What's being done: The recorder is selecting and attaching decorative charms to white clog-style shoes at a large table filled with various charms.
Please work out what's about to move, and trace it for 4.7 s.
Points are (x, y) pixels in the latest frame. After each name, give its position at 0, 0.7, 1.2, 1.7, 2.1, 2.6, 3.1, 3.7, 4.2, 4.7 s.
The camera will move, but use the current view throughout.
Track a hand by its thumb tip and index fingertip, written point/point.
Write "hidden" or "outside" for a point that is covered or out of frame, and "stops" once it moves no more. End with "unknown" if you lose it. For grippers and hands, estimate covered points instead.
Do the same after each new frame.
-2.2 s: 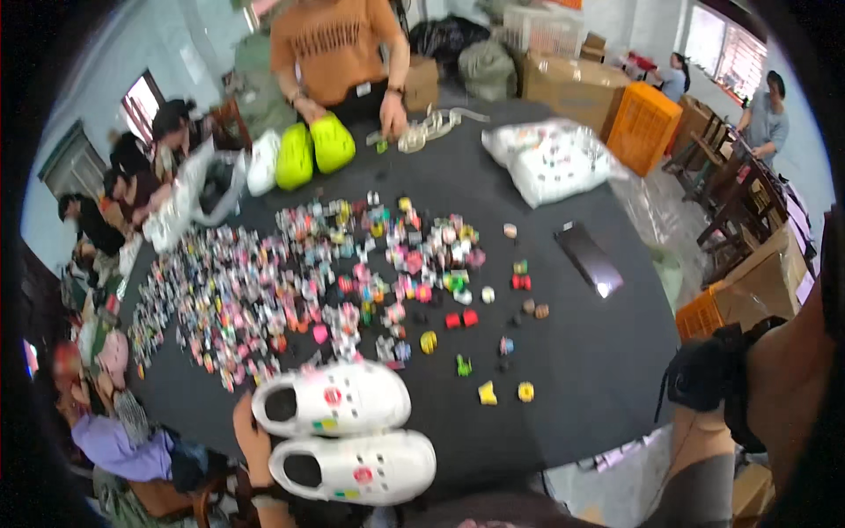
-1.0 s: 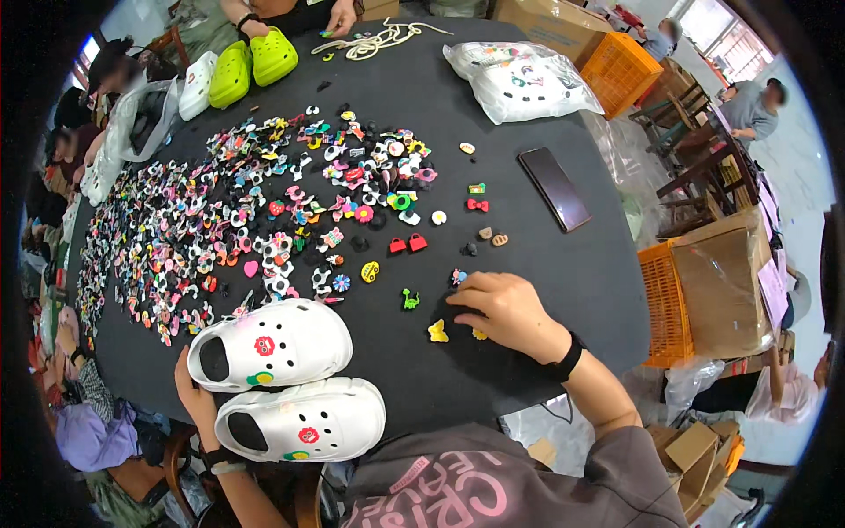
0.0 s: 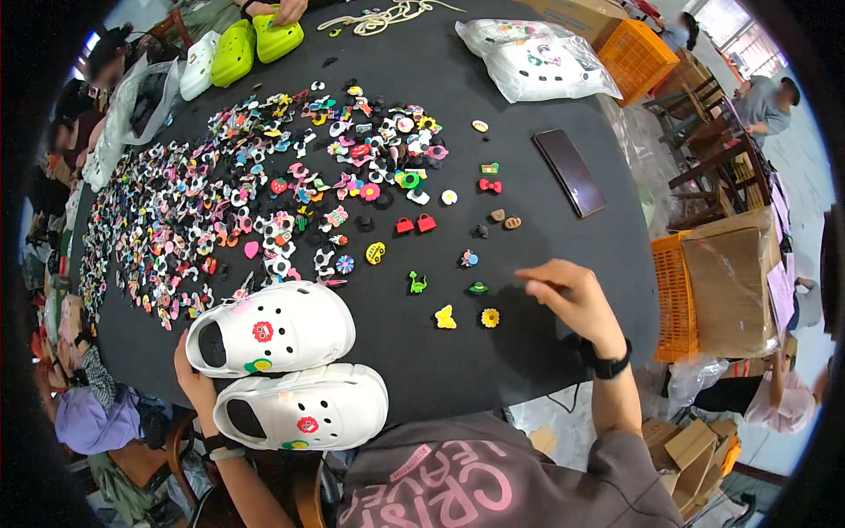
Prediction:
small beige and black charm: (481, 232) (481, 232) (478, 233) (484, 251) (491, 248) stops
left hand: (202, 351)/(188, 335) (199, 353)/(186, 335) (201, 350)/(190, 331) (201, 349)/(189, 332) (202, 349)/(189, 331) (202, 349)/(187, 333) (197, 348)/(190, 332) (228, 422)/(197, 383) (253, 384)/(225, 345) (245, 382)/(234, 343)
right hand: (530, 289)/(522, 275) (532, 271)/(523, 248) (488, 231)/(480, 224) (494, 249)/(485, 238) (521, 260)/(510, 233) (513, 359)/(507, 347) (526, 339)/(524, 333) (528, 334)/(526, 328) (523, 333)/(521, 328) (521, 335)/(519, 329)

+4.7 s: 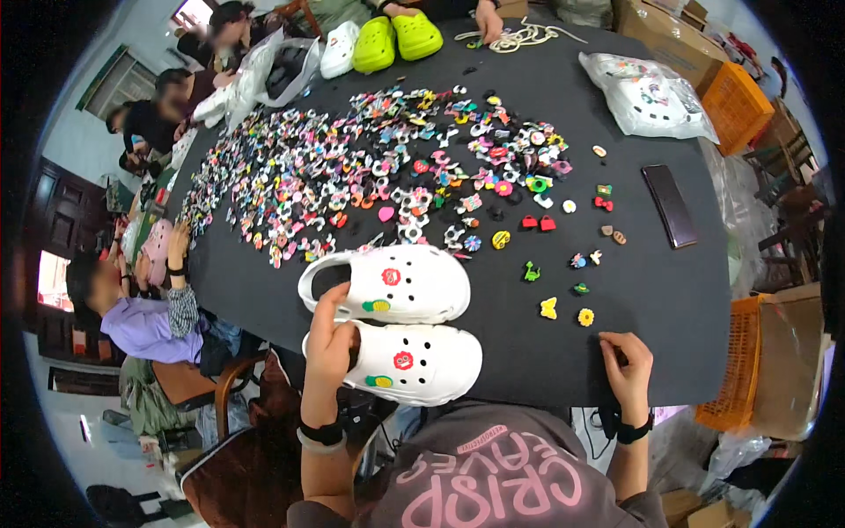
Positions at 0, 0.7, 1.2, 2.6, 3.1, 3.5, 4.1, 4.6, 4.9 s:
white clog with pink crown, red and pineapple charms: (388, 282) (386, 287) (362, 295) (363, 289) stops
white clog with red and pineapple charms: (399, 362) (405, 363) (357, 366) (348, 362) stops
yellow sunflower charm: (585, 317) (585, 317) (585, 317) (585, 317) (585, 317) (589, 315) (559, 319) (521, 327) (502, 333)
left hand: (346, 325)/(347, 288) (357, 334)/(348, 315) (316, 327)/(318, 308) (311, 321)/(312, 284) (309, 320)/(311, 284) (324, 322)/(318, 288) (324, 325)/(316, 289) (317, 325)/(315, 289) (313, 323)/(312, 288)
right hand: (606, 342)/(606, 335) (610, 338)/(610, 333) (616, 337)/(615, 332) (594, 356)/(598, 334) (616, 352)/(625, 321) (592, 324)/(599, 308) (564, 331)/(569, 319) (527, 336)/(531, 317) (505, 342)/(509, 321)

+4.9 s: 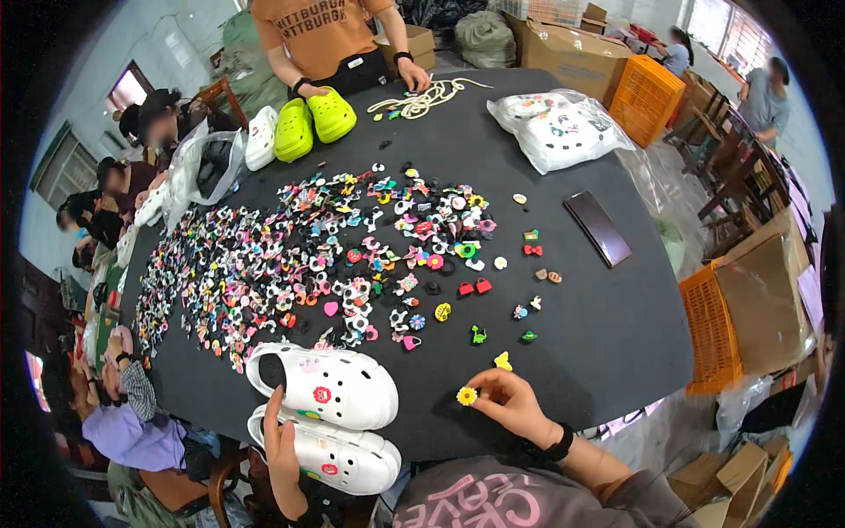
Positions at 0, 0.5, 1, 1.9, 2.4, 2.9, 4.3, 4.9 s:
yellow flower charm with dark outline: (477, 201) (477, 201) (477, 201) (477, 201) (477, 201) (477, 204) (488, 242) (483, 244)
left hand: (289, 423)/(279, 390) (282, 420)/(275, 389) (306, 435)/(280, 390) (302, 438)/(276, 389) (304, 436)/(276, 387) (307, 436)/(280, 387) (306, 429)/(282, 383) (301, 430)/(280, 385)
right hand: (471, 403)/(469, 384) (464, 413)/(457, 399) (466, 408)/(463, 402) (663, 323)/(663, 297) (487, 202)/(477, 194) (479, 210)/(478, 204) (493, 231)/(490, 224) (492, 248)/(496, 234)

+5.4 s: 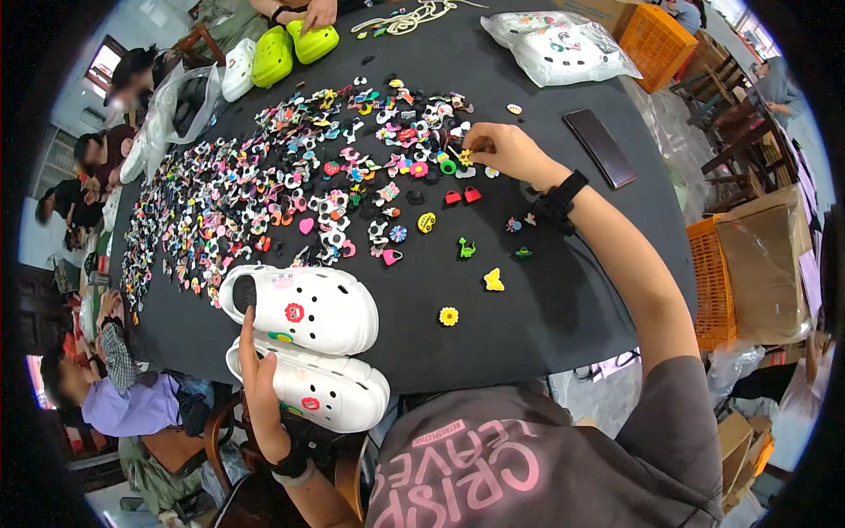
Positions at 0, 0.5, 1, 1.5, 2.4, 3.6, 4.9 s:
white clog with pink crown, red and pineapple charms: (301, 308) (301, 308) (301, 308) (301, 308) (301, 308) (301, 308) (306, 329)
white clog with red and pineapple charms: (313, 388) (313, 388) (313, 388) (313, 388) (313, 388) (313, 388) (332, 398)
yellow flower charm with dark outline: (466, 157) (456, 178) (446, 179) (370, 103) (363, 121) hidden hidden
right hand: (473, 158)/(468, 149) (459, 173)/(450, 161) (453, 176)/(445, 168) (384, 107)/(378, 101) (374, 115)/(370, 119) (513, 228)/(495, 228) (525, 194)/(509, 193)

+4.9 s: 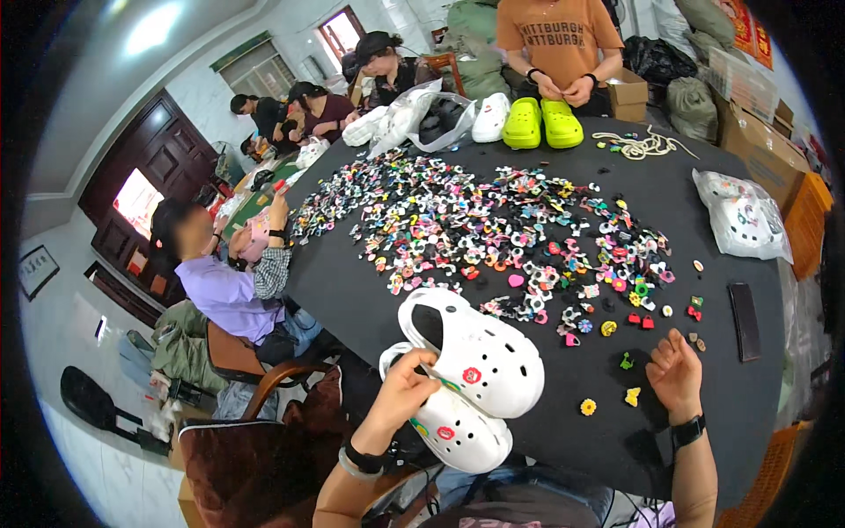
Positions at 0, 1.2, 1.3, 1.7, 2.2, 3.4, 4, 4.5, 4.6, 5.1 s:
white clog with pink crown, red and pineapple charms: (474, 354) (514, 337) (512, 336) (515, 331) (511, 325) stops
white clog with red and pineapple charms: (450, 417) (465, 390) (464, 390) (461, 379) (448, 353) stops
left hand: (437, 386)/(438, 364) (492, 378)/(495, 325) (490, 384)/(491, 325) (498, 387)/(495, 320) (387, 309)/(393, 286) (383, 239)/(401, 223) (473, 213)/(480, 193) (395, 214)/(403, 212) (402, 200)/(408, 196) (437, 201)/(445, 205)
right hand: (683, 338)/(673, 332) (691, 346)/(681, 340) (695, 353)/(682, 343) (689, 386)/(677, 373) (658, 432)/(653, 407) (700, 417)/(692, 383) (700, 433)/(700, 402) unknown

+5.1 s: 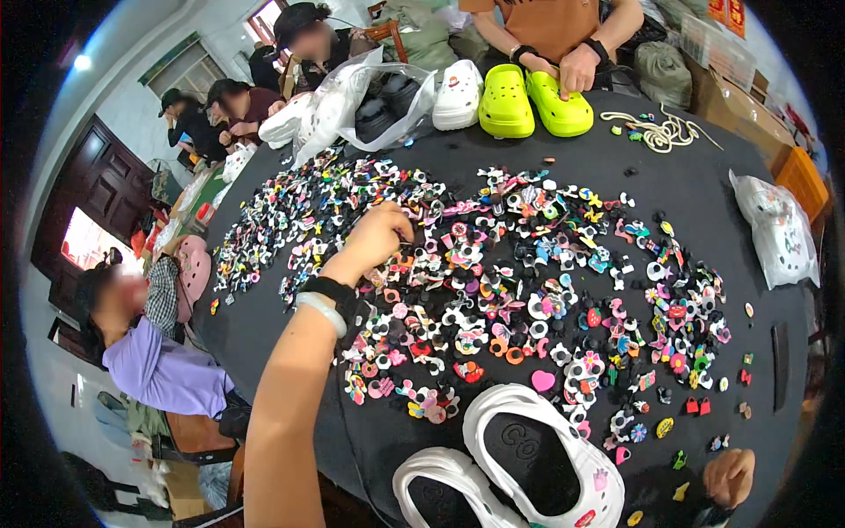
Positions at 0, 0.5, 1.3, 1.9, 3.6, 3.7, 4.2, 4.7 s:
left hand: (394, 233)/(407, 237) (461, 244)/(456, 231) (385, 283)/(401, 263) (377, 291)/(392, 272) (505, 216)/(531, 190) (504, 227)/(527, 209) (436, 214)/(454, 198) (423, 210)/(430, 186)

